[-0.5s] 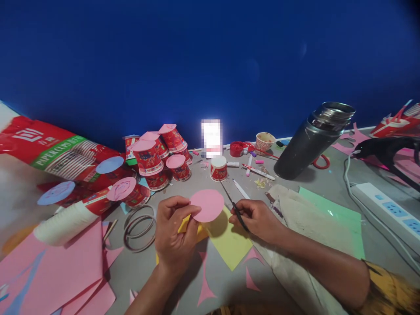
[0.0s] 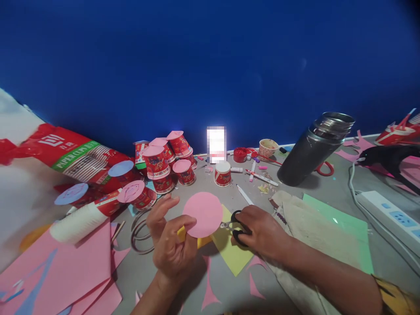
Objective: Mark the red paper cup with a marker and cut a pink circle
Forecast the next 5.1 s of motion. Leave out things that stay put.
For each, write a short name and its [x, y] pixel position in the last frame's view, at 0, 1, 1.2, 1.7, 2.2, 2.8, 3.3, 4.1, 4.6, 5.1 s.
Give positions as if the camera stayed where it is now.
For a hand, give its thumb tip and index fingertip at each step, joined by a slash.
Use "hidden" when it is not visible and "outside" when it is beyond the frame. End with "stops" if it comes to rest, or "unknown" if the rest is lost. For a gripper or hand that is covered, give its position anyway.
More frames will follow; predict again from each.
pink paper circle: [203, 214] [227, 230] [229, 225] [229, 230] [230, 219] [231, 219] [231, 224] [232, 229] [234, 225] [236, 228]
black-handled scissors: [233, 227] [232, 269] stops
left hand: [189, 218]/[194, 220] [228, 227]/[221, 219] [229, 227]/[225, 217] [231, 238]/[226, 215] [230, 222]/[226, 227] [228, 224]/[222, 228] [229, 224]/[219, 218] [234, 226]/[230, 230] [227, 223]/[223, 238] [229, 225]/[228, 239]
right hand: [238, 233]/[238, 230] [237, 231]/[226, 218] [233, 234]/[233, 229] [235, 231]/[234, 228] [240, 222]/[236, 223] [235, 219]/[240, 226] [233, 222]/[239, 226] [233, 227]/[239, 233] [231, 236]/[242, 235] [234, 237]/[246, 238]

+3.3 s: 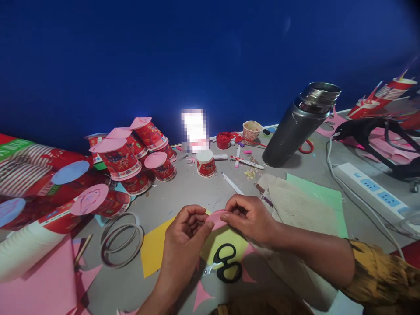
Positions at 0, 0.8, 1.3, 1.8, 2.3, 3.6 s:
pink paper circle: [217, 219] [218, 224] [220, 220] [223, 222] [220, 224] [223, 234]
left hand: [215, 220]/[204, 215] [220, 221]/[217, 224] [212, 219]/[210, 235] [215, 221]/[214, 236] [216, 233]/[216, 241] [218, 239]/[214, 248]
right hand: [219, 216]/[226, 218] [219, 221]/[226, 225] [218, 233]/[230, 228] [221, 232]/[234, 230] [224, 234]/[233, 232] [228, 239]/[231, 240]

